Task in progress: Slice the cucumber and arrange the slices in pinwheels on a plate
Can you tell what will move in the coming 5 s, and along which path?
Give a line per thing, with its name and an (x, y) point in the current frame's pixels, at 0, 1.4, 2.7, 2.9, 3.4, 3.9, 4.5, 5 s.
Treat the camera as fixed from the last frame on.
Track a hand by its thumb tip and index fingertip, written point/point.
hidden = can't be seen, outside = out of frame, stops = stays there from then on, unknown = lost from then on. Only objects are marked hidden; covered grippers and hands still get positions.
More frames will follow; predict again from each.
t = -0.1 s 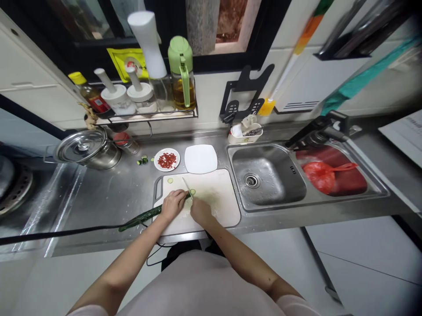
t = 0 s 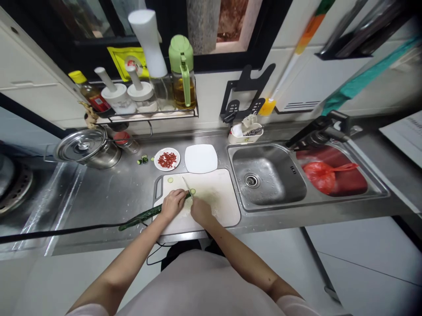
kitchen knife with black handle: (191, 193) (218, 203) (215, 202) stops
thin cucumber slice: (193, 191) (192, 192) (194, 186) (186, 184) (172, 180) stops
left hand: (185, 196)/(189, 193) (192, 192)/(191, 189) (191, 188)/(192, 187) (184, 184)/(183, 184) (171, 180)/(170, 179) (169, 180)/(171, 178) (176, 190)/(177, 189) (184, 198)/(186, 194)
right hand: (195, 205)/(193, 202) (220, 209)/(218, 208) (219, 210)/(217, 209) stops

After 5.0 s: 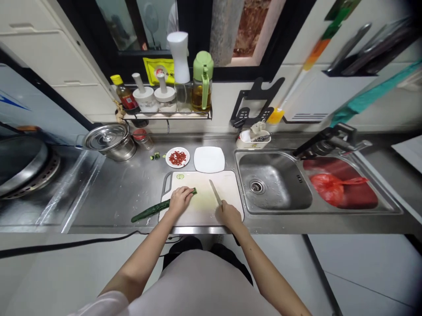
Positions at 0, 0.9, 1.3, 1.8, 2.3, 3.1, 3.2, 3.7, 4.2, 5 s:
kitchen knife with black handle: (218, 198) (199, 195) (198, 194) (198, 193) stops
right hand: (222, 207)/(221, 206) (204, 206)/(202, 203) (203, 207)/(201, 204) (202, 206)/(200, 204) (202, 205)/(200, 203) (202, 203)/(200, 201) stops

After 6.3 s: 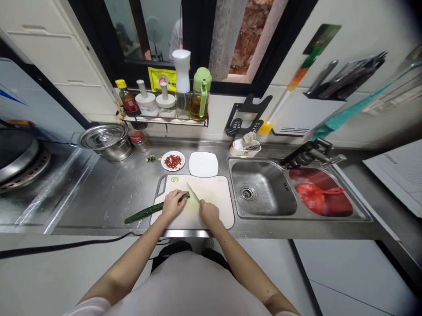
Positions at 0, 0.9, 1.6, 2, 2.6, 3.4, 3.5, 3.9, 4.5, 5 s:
kitchen knife with black handle: (197, 197) (201, 200) (203, 201) (204, 199) stops
thin cucumber slice: hidden hidden (200, 199) (200, 196) (176, 178) stops
left hand: (185, 198)/(187, 193) (200, 201)/(198, 195) (198, 198)/(199, 198) (197, 194)/(198, 196) (175, 177)/(173, 177) (176, 178)/(177, 179) (177, 177)/(177, 179) (176, 178)/(176, 175) (184, 200)/(186, 195) (185, 197)/(188, 193)
right hand: (203, 205)/(201, 205) (207, 204)/(205, 204) (210, 206)/(207, 205) (211, 205)/(208, 203) (213, 207)/(209, 204) stops

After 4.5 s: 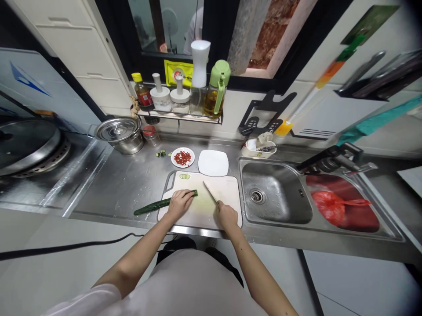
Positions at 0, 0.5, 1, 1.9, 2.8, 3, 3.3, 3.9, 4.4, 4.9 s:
kitchen knife with black handle: (214, 198) (214, 197) (210, 197) (201, 196) stops
right hand: (221, 207)/(219, 205) (221, 206)/(219, 206) (213, 205)/(212, 203) (206, 206)/(204, 203) (204, 207)/(201, 205) stops

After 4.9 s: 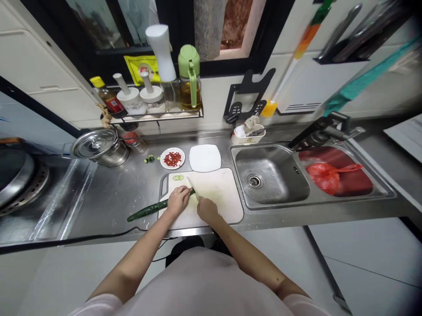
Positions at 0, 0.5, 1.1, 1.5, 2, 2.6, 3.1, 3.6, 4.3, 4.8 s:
kitchen knife with black handle: (195, 193) (194, 191) (195, 191) (195, 191) (194, 191) (200, 202) (202, 205) (201, 204) stops
thin cucumber slice: hidden hidden (196, 189) (196, 189) (196, 189) (196, 189) hidden hidden (182, 189) (182, 177)
left hand: (189, 193)/(192, 190) (189, 193)/(193, 190) (189, 193)/(193, 190) (189, 192)/(193, 190) (188, 194)/(192, 190) (187, 192)/(190, 188) (195, 187)/(197, 182) (200, 184)/(200, 183) (181, 189)/(181, 189) (180, 177)/(182, 174)
right hand: (200, 203)/(198, 202) (200, 202)/(198, 200) (200, 201)/(198, 199) (201, 200)/(199, 199) (201, 201)/(199, 200) (207, 211)/(205, 211) stops

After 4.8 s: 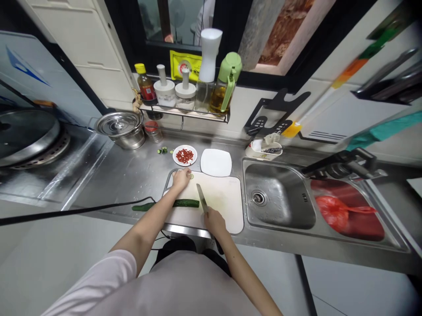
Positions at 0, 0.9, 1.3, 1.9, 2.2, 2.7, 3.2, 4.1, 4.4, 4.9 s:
left hand: (189, 175)/(191, 173) (190, 177)/(190, 175) (189, 178)/(188, 176) (195, 199)/(197, 195) (197, 196)/(199, 192) stops
right hand: (208, 213)/(206, 214) (208, 213)/(206, 213) (208, 213)/(206, 214) (213, 209)/(212, 208) (213, 209)/(211, 207) (209, 209)/(208, 207) stops

